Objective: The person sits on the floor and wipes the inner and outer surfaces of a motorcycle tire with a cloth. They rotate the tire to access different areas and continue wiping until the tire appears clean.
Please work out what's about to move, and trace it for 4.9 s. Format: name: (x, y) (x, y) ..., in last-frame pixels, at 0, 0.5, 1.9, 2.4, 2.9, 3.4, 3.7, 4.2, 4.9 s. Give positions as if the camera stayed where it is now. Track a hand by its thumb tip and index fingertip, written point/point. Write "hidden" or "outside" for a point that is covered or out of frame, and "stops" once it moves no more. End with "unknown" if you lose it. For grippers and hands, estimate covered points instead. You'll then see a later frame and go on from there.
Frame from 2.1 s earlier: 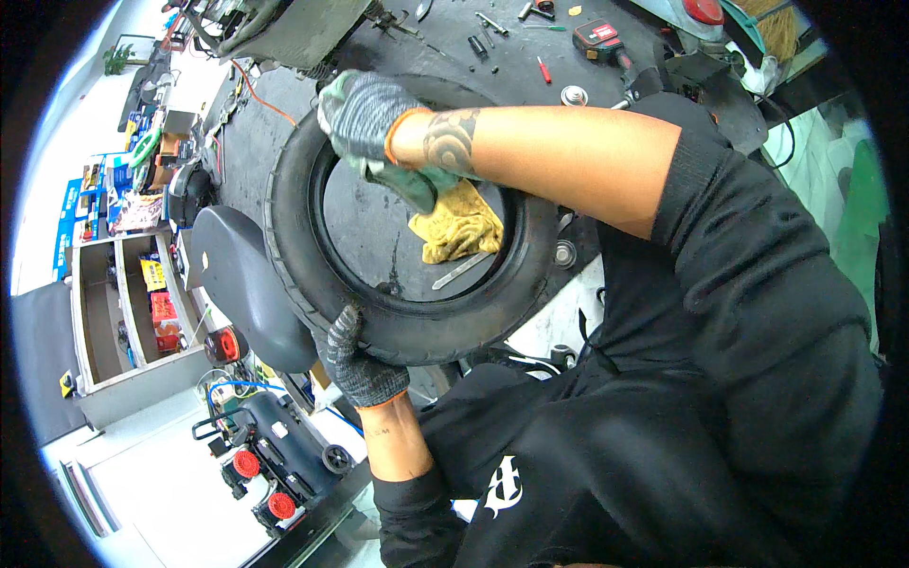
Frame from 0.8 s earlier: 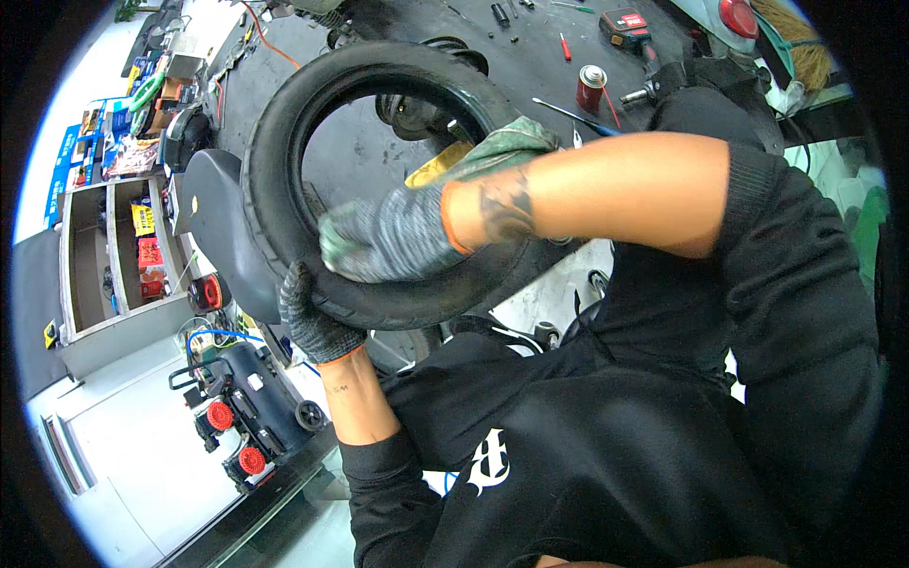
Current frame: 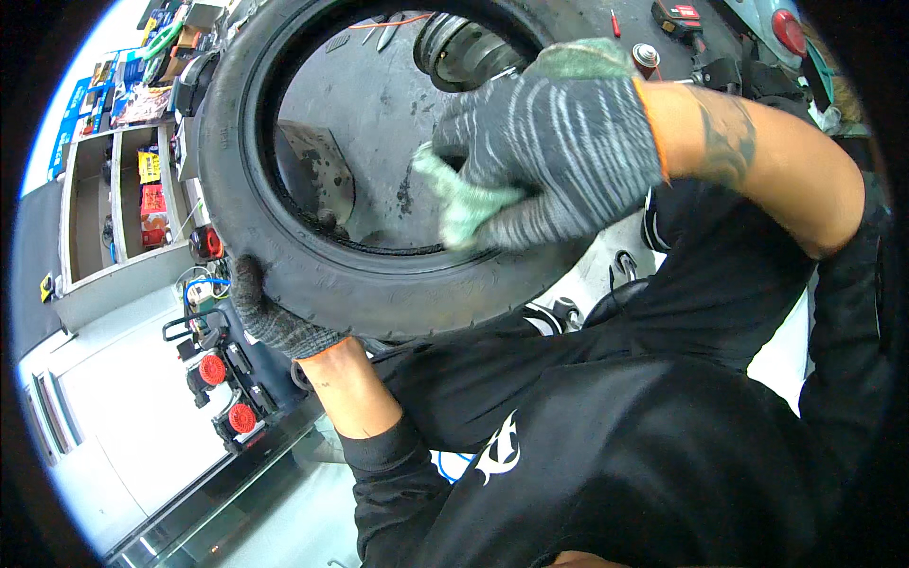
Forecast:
black tire with grooved tread: (398, 149) (408, 139) (237, 104) (325, 85) (372, 186) (294, 129) (256, 111) (278, 154) (320, 115)
green cloth: (476, 192) (505, 131) (296, 99) (480, 190) (480, 211) (409, 219) (364, 208) (386, 158) (475, 170)
left hand: (233, 273)/(253, 213) (238, 228)/(264, 184) (191, 266)/(192, 225) (195, 215)/(214, 189) (337, 152)/(292, 184) (279, 164)/(221, 194) (262, 178)/(182, 217) (237, 241)/(191, 238) (237, 175)/(232, 149)
right hand: (497, 225)/(470, 200) (463, 244)/(471, 205) (227, 225)/(224, 203) (347, 187)/(333, 168) (367, 154)/(377, 147) (271, 134)/(290, 131) (253, 145)/(220, 132) (380, 197)/(372, 189) (266, 85)/(264, 104)

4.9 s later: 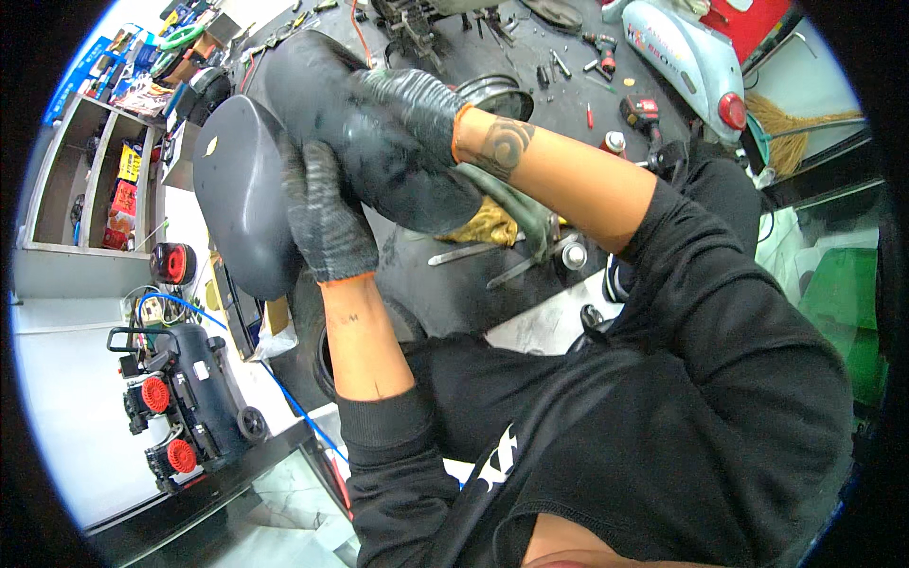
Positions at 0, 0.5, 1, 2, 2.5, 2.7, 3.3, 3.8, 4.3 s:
black tire with grooved tread: (366, 139) (408, 137) (431, 78) (324, 503) (379, 505) (375, 490) stops
worn, wet black tire: (355, 348) (355, 348) (355, 348) (355, 348) (355, 348) (355, 348) (301, 425) (229, 436) (278, 399)
green cloth: (508, 202) (475, 184) (495, 193) (524, 206) (518, 201) (513, 182) (531, 166) (508, 138) (464, 159)
left hand: (321, 145)/(301, 130) (346, 160)/(345, 134) (443, 144)/(335, 112) (347, 530)/(339, 530) (431, 491)/(431, 485) (432, 439)/(443, 432) (383, 394)/(393, 379) (297, 379)/(259, 402) (283, 403)/(220, 413)
right hand: (362, 86)/(346, 103) (378, 70)/(356, 79) (428, 92)/(415, 80) (579, 155)/(554, 148) (562, 131)/(548, 124) (562, 110)/(547, 96) (573, 60)/(549, 68) (498, 82)/(494, 87) (442, 116)/(428, 92)

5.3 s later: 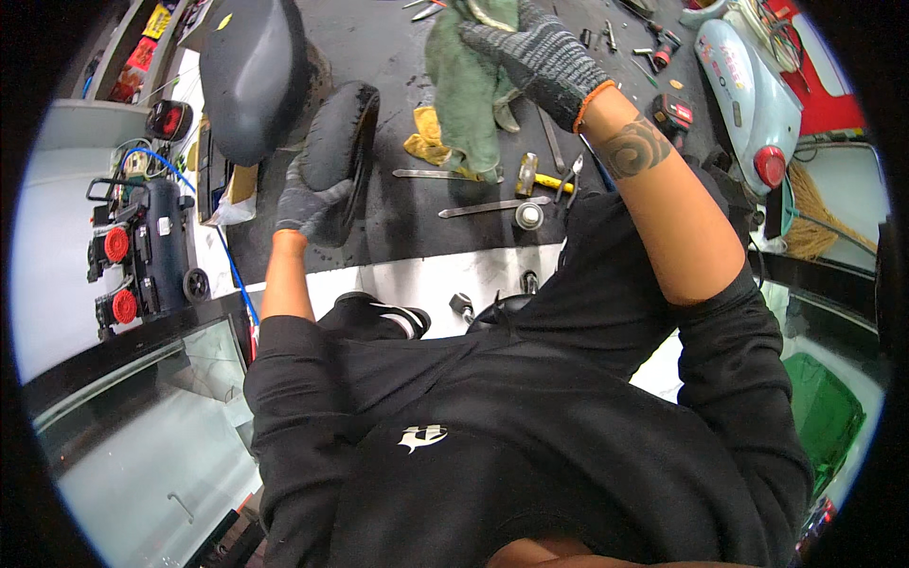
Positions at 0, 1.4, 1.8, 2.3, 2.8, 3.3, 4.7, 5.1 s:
worn, wet black tire: (338, 156) (358, 208) (355, 206) (340, 198) (351, 201) (298, 213) (399, 258) (442, 256)
green cloth: (466, 85) (480, 105) (463, 101) (461, 91) (464, 87) (479, 88) (474, 90) (508, 130)
left hand: (351, 186)/(300, 157) (330, 247)/(338, 259) (325, 248)/(347, 248) (303, 230)/(323, 229) (316, 242)/(334, 234) (270, 267)/(276, 264) (379, 297)/(336, 243) (483, 266)/(473, 285)
right hand: (470, 23)/(465, 6) (487, 56)/(489, 33) (466, 48)/(470, 32) (443, 45)/(451, 12) (443, 34)/(445, 5) (478, 28)/(477, 3) (467, 35)/(470, 10) (524, 37)/(517, 14)

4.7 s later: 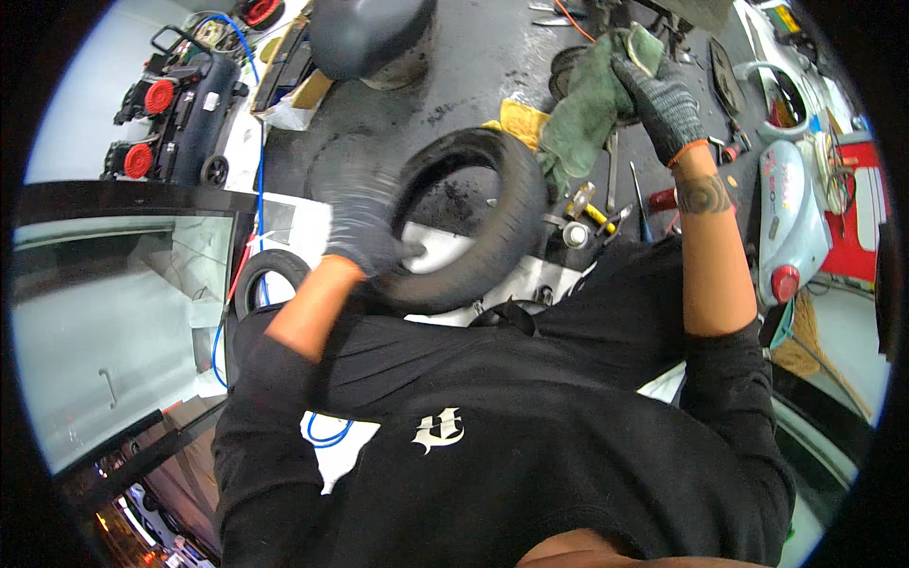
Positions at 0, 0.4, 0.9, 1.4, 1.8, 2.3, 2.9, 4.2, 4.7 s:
worn, wet black tire: (454, 220) (482, 238) (431, 149) (274, 90) (388, 222) (478, 211) (470, 215) (523, 138) (510, 145)
green cloth: (592, 106) (600, 147) (608, 141) (611, 125) (596, 122) (612, 146) (608, 157) hidden (579, 174)
left hand: (418, 248)/(400, 179) (518, 262)/(495, 278) (400, 125)/(396, 97) (263, 77)/(247, 60) (370, 154)/(370, 133) (475, 282)/(455, 265) (429, 237)/(416, 243) (464, 202)/(482, 207) (475, 202)/(497, 204)
right hand: (612, 61)/(618, 42) (661, 88)/(660, 67) (678, 82)/(684, 57) (664, 61)/(671, 34) (656, 45)/(651, 34) (683, 72)/(680, 56) (683, 77)/(683, 63) (571, 47)/(554, 36) (505, 67)/(533, 46)

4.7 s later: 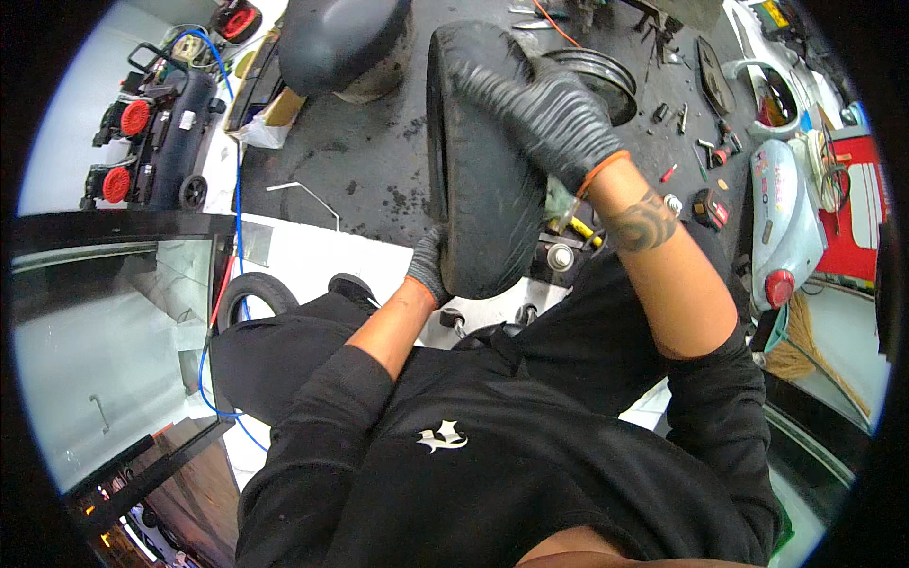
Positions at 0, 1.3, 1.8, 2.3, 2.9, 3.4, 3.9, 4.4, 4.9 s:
worn, wet black tire: (486, 163) (275, 63) (390, 141) (460, 165) (299, 24) (363, 121) (308, 35) (345, 122) (320, 57)
left hand: (452, 223)/(477, 223) (238, 129)/(153, 60) (393, 184)/(334, 132) (436, 213)/(471, 217) (199, 129)/(217, 98) (272, 161)/(257, 138) (296, 106)/(291, 112) (290, 91)/(316, 89) outside
right hand: (474, 81)/(508, 54) (561, 36)/(570, 28) (543, 72)/(559, 51) (466, 147)/(510, 114) outside (486, 59)/(472, 47) (431, 126)/(435, 107) (504, 181)/(512, 155) outside

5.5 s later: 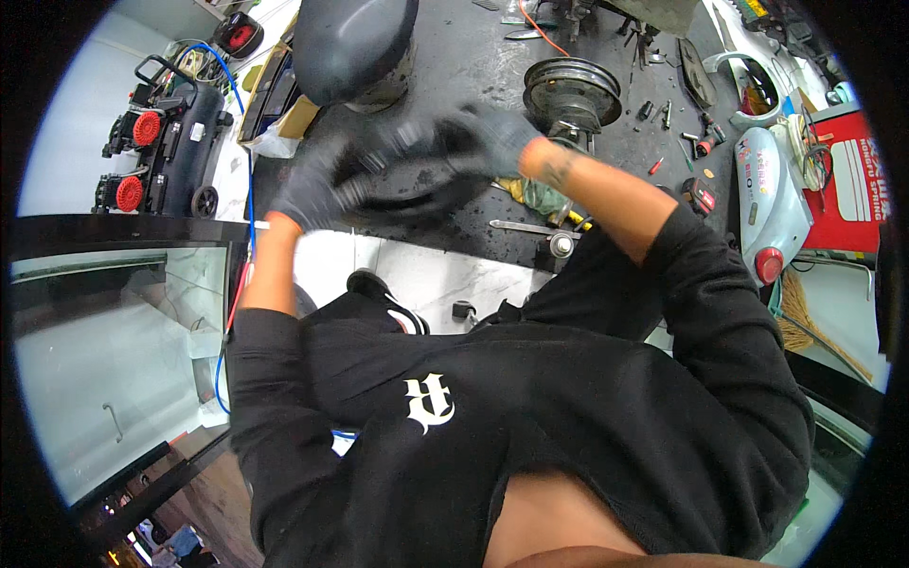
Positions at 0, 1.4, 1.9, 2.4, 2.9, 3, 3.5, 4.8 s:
worn, wet black tire: (405, 168) (400, 136) (366, 41) (421, 170) (416, 140) (412, 126) (411, 147) (436, 170)
left hand: (343, 152)/(328, 97) (355, 171)/(345, 118) (243, 168)/(191, 94) (382, 197)/(377, 132) (332, 188)/(289, 101) (336, 178)/(292, 88) (371, 216)/(339, 109) (351, 174)/(358, 177)
right hand: (448, 151)/(440, 93) (456, 144)/(436, 87) (537, 90)/outside (456, 175)/(433, 113) (495, 165)/(454, 58) (486, 149)/(451, 44) (483, 177)/(451, 85) (505, 118)/(506, 133)

